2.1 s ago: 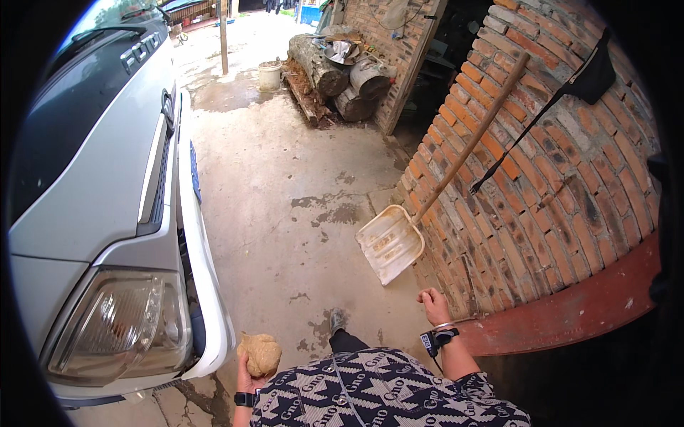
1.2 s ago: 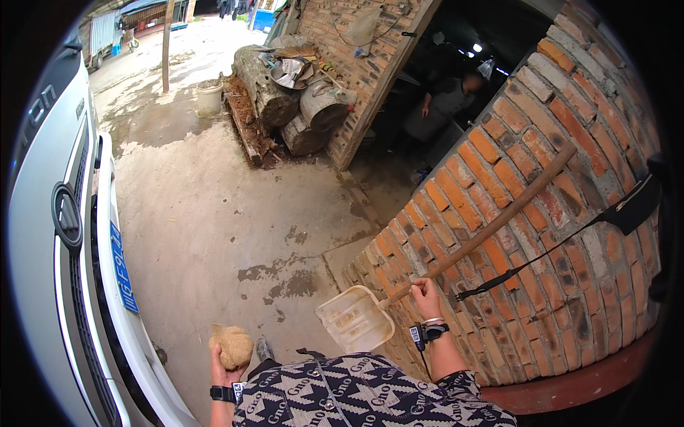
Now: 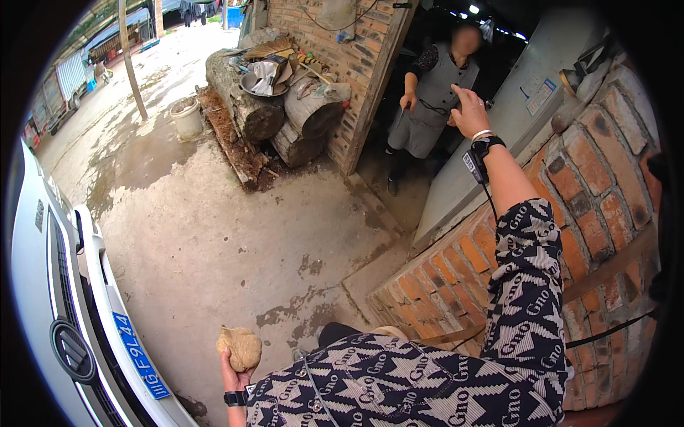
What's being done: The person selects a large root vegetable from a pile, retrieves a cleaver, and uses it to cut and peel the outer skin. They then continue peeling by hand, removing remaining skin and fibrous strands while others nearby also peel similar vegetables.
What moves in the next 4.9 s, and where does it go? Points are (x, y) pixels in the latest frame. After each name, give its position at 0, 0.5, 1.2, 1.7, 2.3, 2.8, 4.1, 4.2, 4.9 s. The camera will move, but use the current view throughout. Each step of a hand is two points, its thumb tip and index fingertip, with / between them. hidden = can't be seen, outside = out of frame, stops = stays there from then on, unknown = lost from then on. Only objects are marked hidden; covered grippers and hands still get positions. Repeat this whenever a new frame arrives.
large tan jicama root: (239, 348) (253, 339) (265, 356) outside outside outside hidden hidden hidden
steel cleaver with wooden handle: hidden (399, 161) (325, 181) (247, 409) outside outside hidden hidden hidden
left hand: (224, 350)/(234, 341) (238, 343)/(246, 336) (255, 373)/(256, 361) outside outside outside unknown
right hand: (454, 109)/(453, 84) (424, 145)/(403, 129) (349, 172)/(345, 168) (253, 379)/(236, 398) outside outside unknown

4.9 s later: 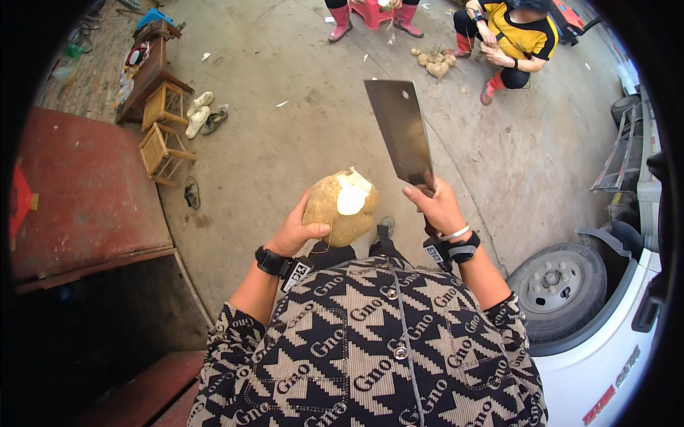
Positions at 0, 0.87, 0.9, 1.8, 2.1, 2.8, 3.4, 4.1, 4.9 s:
large tan jicama root: (340, 208) (367, 84) (366, 83) (331, 78) (313, 68) (377, 50) (366, 35) (370, 45) (320, 81)
steel cleaver with wooden handle: (405, 140) (396, 26) (396, 25) (448, 35) (454, 56) outside outside (370, 21) (285, 81)
left hand: (328, 227)/(330, 185) (339, 60)/(365, 70) (338, 58)/(365, 68) (315, 62)/(331, 57) (286, 66)/(319, 57) (350, 48)/(360, 47) (377, 53)/(343, 30) (379, 77)/(351, 32) (350, 101)/(299, 75)
right hand: (405, 193)/(407, 178) (394, 62)/(401, 48) (394, 60)/(401, 47) (443, 63)/(444, 63) (453, 83)/(454, 85) (438, 34)/(436, 26) (424, 30)/(419, 30) (401, 45)/(398, 53) (340, 64)/(337, 72)

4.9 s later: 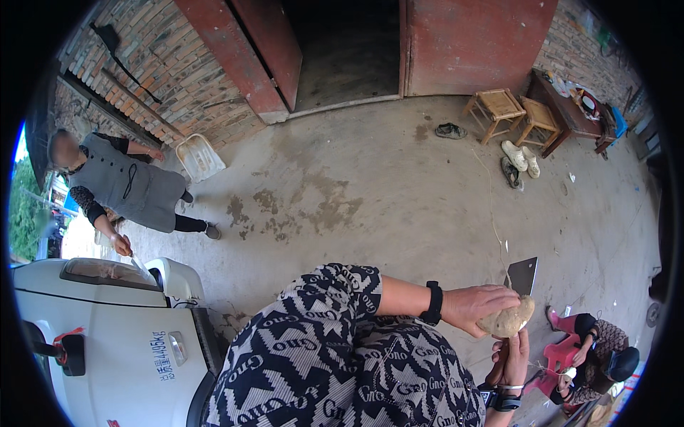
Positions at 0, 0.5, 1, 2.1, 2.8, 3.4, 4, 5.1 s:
large tan jicama root: (507, 316) (514, 325) (522, 342) (536, 358) (529, 359) (527, 343) (491, 355) (467, 367)
steel cleaver with wooden handle: (522, 281) (533, 302) (544, 356) (542, 378) (536, 378) (511, 401) (529, 382) (525, 377)
left hand: (482, 333)/(518, 303) (486, 334)/(526, 314) (506, 343)/(535, 330) (519, 360)/(548, 346) (513, 359)/(542, 349) (541, 328)/(534, 335) (519, 348)/(501, 358) (494, 367)/(478, 374)
right hand: (515, 332)/(511, 326) (514, 339)/(508, 335) (512, 366)/(513, 367) (525, 377)/(519, 375) (514, 376)/(510, 376) (490, 394)/(490, 394) (501, 388)/(501, 383) (477, 393)/(483, 394)

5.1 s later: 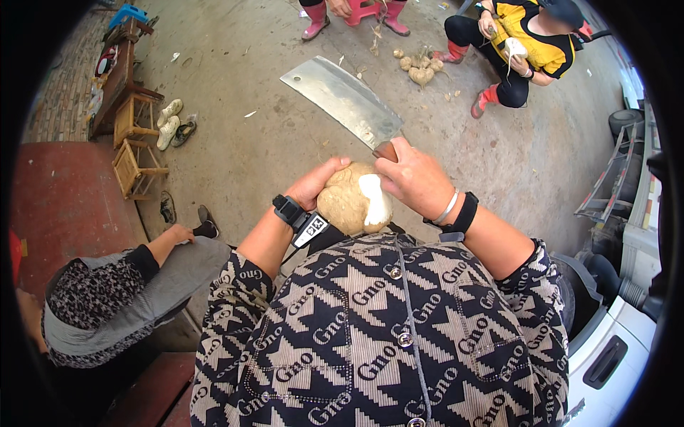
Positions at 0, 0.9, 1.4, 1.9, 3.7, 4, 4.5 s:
large tan jicama root: (354, 199) (350, 186) (340, 195) (336, 200) (353, 198) (348, 195) (345, 191)
steel cleaver with wooden handle: (349, 106) (377, 97) (340, 116) (326, 125) (352, 121) (339, 117) (335, 112)
left hand: (347, 158)/(365, 172) (327, 169)/(350, 161) (332, 176)/(347, 166) (333, 178)/(347, 171) (354, 169)/(367, 172) (351, 166)/(364, 168) (346, 163)/(361, 164)
right hand: (386, 179)/(385, 170) (390, 154)/(387, 150) (371, 183)/(369, 176) (373, 190)/(368, 184) (379, 195)/(381, 185) (376, 191)/(376, 181) (372, 186)/(368, 175)

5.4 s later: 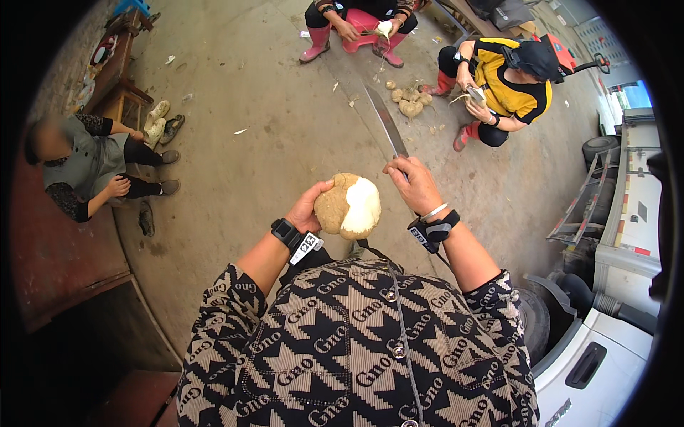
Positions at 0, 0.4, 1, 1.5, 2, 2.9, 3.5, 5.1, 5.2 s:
large tan jicama root: (347, 205) (343, 185) (299, 160) (216, 167) (259, 135) (288, 123) (197, 119) (150, 11) (147, 13)
steel cleaver with wooden handle: (389, 126) (395, 127) (345, 142) (217, 168) (269, 143) (316, 126) (196, 116) outside (153, 1)
left hand: (332, 180)/(352, 183) (322, 181)/(335, 172) (294, 171)/(289, 151) (203, 188)/(202, 168) (236, 151)/(246, 131) (278, 137)/(263, 114) (181, 136)/(186, 118) (146, 13)/(141, 18) (145, 14)/(138, 20)
right hand: (391, 172)/(388, 170) (404, 190)/(407, 164) (390, 204)/(388, 180) (281, 205)/(268, 184) (322, 193)/(315, 168) (371, 188)/(367, 163) (242, 154)/(237, 136) outside outside

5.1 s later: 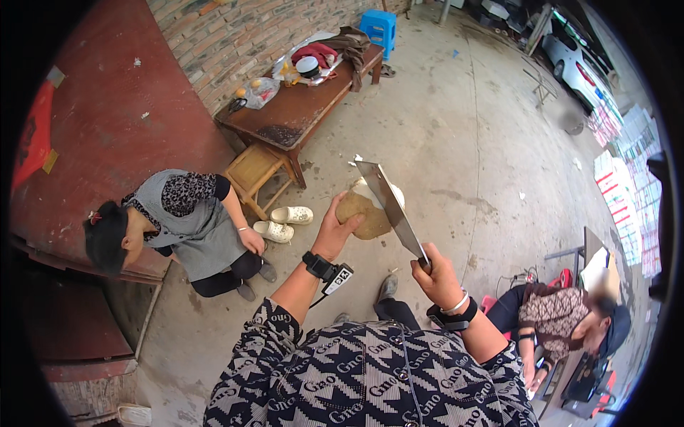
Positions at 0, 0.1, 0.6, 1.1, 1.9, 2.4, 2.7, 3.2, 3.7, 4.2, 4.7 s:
large tan jicama root: (369, 208) (366, 186) (326, 126) (297, 117) (289, 128) (288, 132) (291, 140) stops
steel cleaver with wooden handle: (392, 209) (390, 184) (338, 113) (300, 101) (285, 114) (280, 103) (288, 118) (291, 121) (289, 122) (284, 124) (286, 128)
left hand: (361, 214)/(352, 190) (361, 193)/(349, 173) (322, 126)/(313, 125) (293, 115)/(288, 122) (287, 125)/(283, 139) (285, 133)/(282, 142) (287, 140)/(287, 149) (283, 141)/(285, 152) (286, 142)/(287, 154) stops
right hand: (413, 263)/(415, 250) (413, 232)/(416, 221) (369, 130)/(368, 125) (324, 102)/(321, 101) (308, 104)/(304, 104) (306, 94)/(305, 94) (312, 107)/(308, 107) (313, 109)/(309, 109) (310, 110)/(306, 111) (307, 111)/(303, 112) (309, 117)/(305, 117)

